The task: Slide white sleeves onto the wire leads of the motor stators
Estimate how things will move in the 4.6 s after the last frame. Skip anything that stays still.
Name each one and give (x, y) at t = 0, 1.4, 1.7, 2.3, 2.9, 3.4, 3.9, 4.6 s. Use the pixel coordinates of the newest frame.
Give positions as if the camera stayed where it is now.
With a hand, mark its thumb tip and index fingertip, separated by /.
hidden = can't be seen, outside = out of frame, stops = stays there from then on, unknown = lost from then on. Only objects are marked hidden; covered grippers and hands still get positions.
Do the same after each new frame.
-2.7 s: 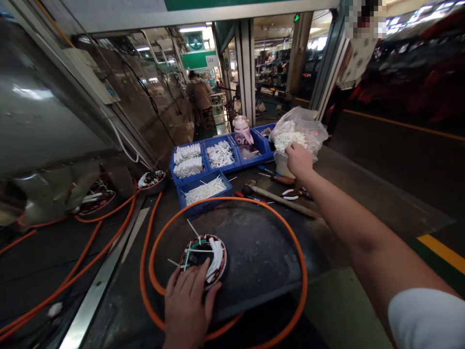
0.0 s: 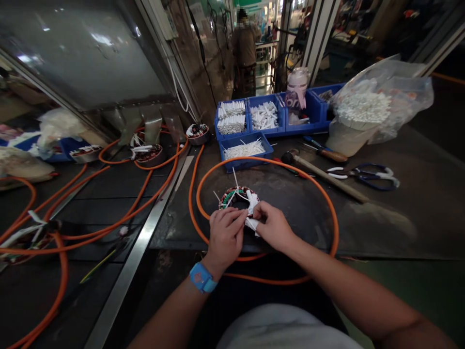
white cable tie: hidden hidden hidden hidden hidden (312, 187) (276, 246) (274, 247)
left hand: (241, 224)/(250, 213) (250, 224)/(246, 218) (248, 225)/(246, 221) (251, 228)/(252, 221) stops
right hand: (252, 224)/(255, 222) (240, 209)/(243, 209) (330, 130)/(332, 121) (353, 126)/(355, 117) (350, 124)/(353, 122) (324, 198)/(318, 195) (312, 293)/(300, 289) (309, 292)/(297, 292)

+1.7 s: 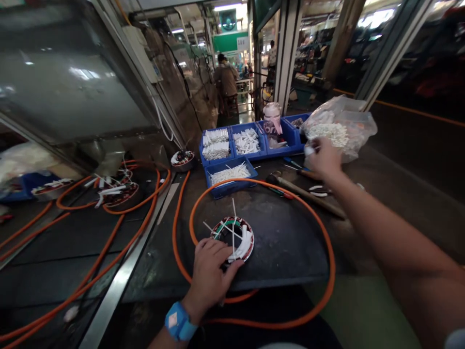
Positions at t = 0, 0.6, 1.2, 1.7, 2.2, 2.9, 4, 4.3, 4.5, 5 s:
white cable tie: hidden hidden hidden (296, 214) (270, 282) (268, 284) (250, 263) (251, 263) (245, 272) hidden
left hand: (239, 261)/(236, 255) (242, 264)/(243, 256) (242, 259)/(243, 250) (242, 258)/(240, 244) (246, 258)/(242, 246) (244, 260)/(244, 246) (240, 263)/(249, 252) (239, 263)/(249, 252) (240, 263)/(248, 252) (240, 259)/(241, 260)
right hand: (305, 156)/(305, 148) (324, 150)/(323, 143) (320, 149)/(323, 147) (308, 225)/(303, 222) (313, 338)/(300, 335) (310, 337)/(298, 340) (256, 277)/(258, 266) (254, 274)/(258, 264) (248, 261)/(254, 257) (236, 245)/(242, 243)

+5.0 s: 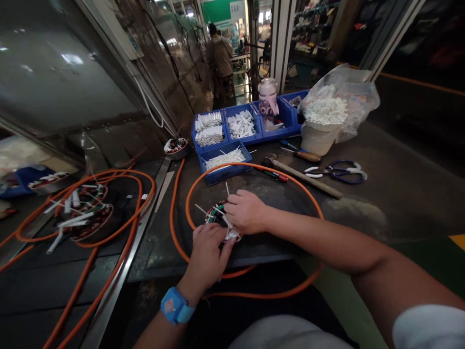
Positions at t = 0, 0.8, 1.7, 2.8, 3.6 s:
motor stator with orange cable: (224, 222) (225, 227) (223, 233) (221, 236) (217, 234)
blue-handled cutters: (343, 173) (343, 173) (358, 188) (267, 225) (238, 217)
left hand: (233, 241)/(235, 242) (226, 245)/(226, 238) (228, 244)/(229, 234) (233, 209)/(236, 201) (200, 212)/(205, 213)
right hand: (228, 228)/(235, 226) (247, 212)/(238, 208) (360, 191)/(344, 173) (270, 216)/(263, 211) (241, 208)/(238, 207)

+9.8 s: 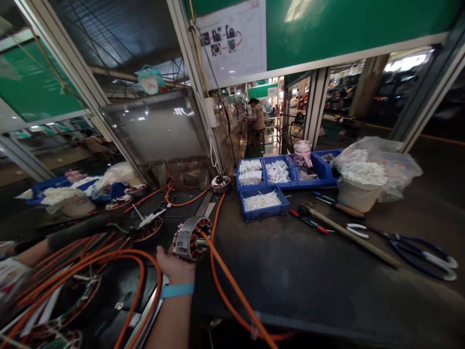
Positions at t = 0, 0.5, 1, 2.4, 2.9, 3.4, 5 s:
motor stator with orange cable: (192, 238) (212, 202) (217, 195) (218, 199) stops
left hand: (161, 245)/(179, 234) (203, 195)/(207, 203) (214, 190)/(215, 196) (232, 266)/(232, 257) (234, 263)/(235, 255) (205, 249)/(207, 241) (197, 223)/(201, 229)

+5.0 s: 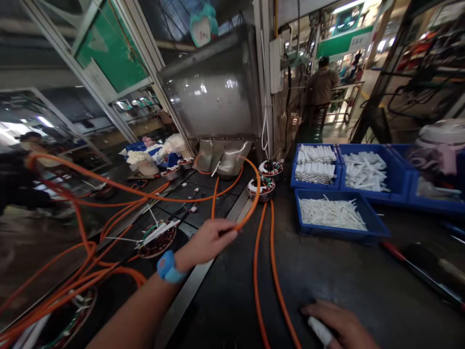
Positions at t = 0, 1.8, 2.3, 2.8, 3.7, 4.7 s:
motor stator with orange cable: hidden (356, 335) outside outside outside outside
left hand: (241, 233)/(243, 237) outside outside outside outside outside

